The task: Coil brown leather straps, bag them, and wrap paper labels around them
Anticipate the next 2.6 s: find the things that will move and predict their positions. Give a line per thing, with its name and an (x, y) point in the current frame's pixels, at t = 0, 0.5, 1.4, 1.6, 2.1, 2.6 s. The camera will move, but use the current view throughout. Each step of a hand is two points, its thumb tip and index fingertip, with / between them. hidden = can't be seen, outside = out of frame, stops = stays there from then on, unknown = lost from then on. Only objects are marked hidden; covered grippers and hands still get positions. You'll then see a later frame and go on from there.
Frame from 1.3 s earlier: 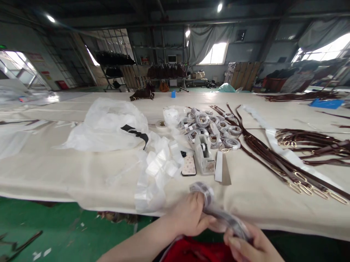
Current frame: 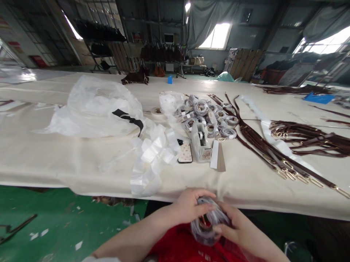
coiled strap in clear plastic sleeve: (208, 221) (207, 225) (202, 226) (199, 231) stops
left hand: (214, 209)/(215, 198) (211, 207)/(212, 206) (204, 211)/(206, 216) (204, 211)/(207, 216) (206, 210)/(208, 214) (206, 209)/(208, 213)
right hand: (212, 223)/(208, 209) (211, 219)/(207, 219) (214, 166)/(211, 163) (220, 161)/(218, 159) (219, 175)/(218, 174) (216, 172)/(214, 171)

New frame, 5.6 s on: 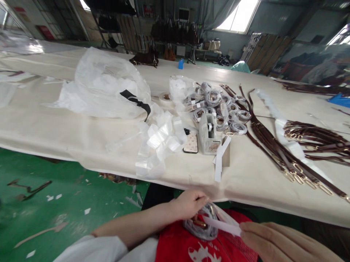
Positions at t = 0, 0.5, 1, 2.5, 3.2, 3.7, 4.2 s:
coiled strap in clear plastic sleeve: (201, 224) (200, 222) (204, 227) (208, 230) (206, 229) (203, 215) (207, 223)
white paper label strip: hidden hidden (211, 209) (217, 206) (212, 207) (209, 202) (214, 212)
left hand: (210, 199)/(210, 206) (210, 199)/(211, 205) (214, 204)/(209, 217) (213, 212)/(207, 204) (208, 216)/(208, 207) (209, 206)/(216, 201) (209, 220)/(209, 223)

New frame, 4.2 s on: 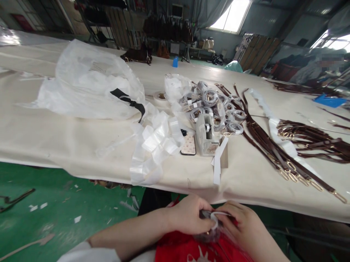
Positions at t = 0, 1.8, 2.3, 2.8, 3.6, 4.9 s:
coiled strap in clear plastic sleeve: (208, 230) (198, 200) (198, 196) (197, 192) (197, 193) (222, 195)
white paper label strip: (215, 218) (201, 194) (198, 194) (194, 193) (198, 187) (225, 210)
left hand: (210, 227)/(210, 229) (204, 188)/(203, 184) unknown
right hand: (219, 214)/(215, 217) (224, 189)/(222, 173) (213, 138)/(211, 143) (214, 152)/(214, 159) (200, 194)/(203, 205) (216, 193)/(215, 200)

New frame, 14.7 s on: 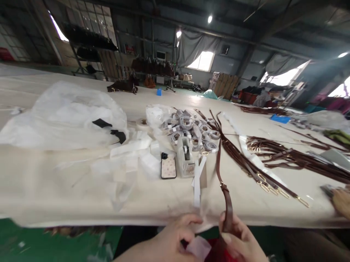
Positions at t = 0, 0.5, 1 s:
brown leather strap with gold buckle: (225, 192) (220, 207) (209, 214)
clear plastic sleeve: (198, 247) outside (193, 260)
left hand: outside/(197, 260) outside outside
right hand: (225, 234)/(222, 221) (207, 217)/(197, 218) (199, 224)/(186, 228)

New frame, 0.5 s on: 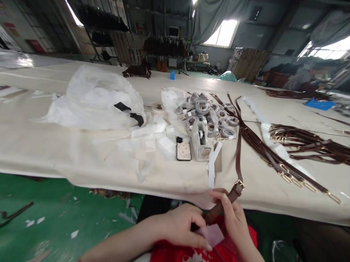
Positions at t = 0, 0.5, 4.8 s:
brown leather strap with gold buckle: (236, 189) (224, 194) (252, 192)
clear plastic sleeve: (211, 234) (207, 228) (196, 219)
left hand: (216, 256)/(207, 249) (216, 245)/(204, 245) (204, 204)/(209, 228)
right hand: (222, 196)/(211, 196) (213, 201)/(200, 202) (265, 184)/(254, 184)

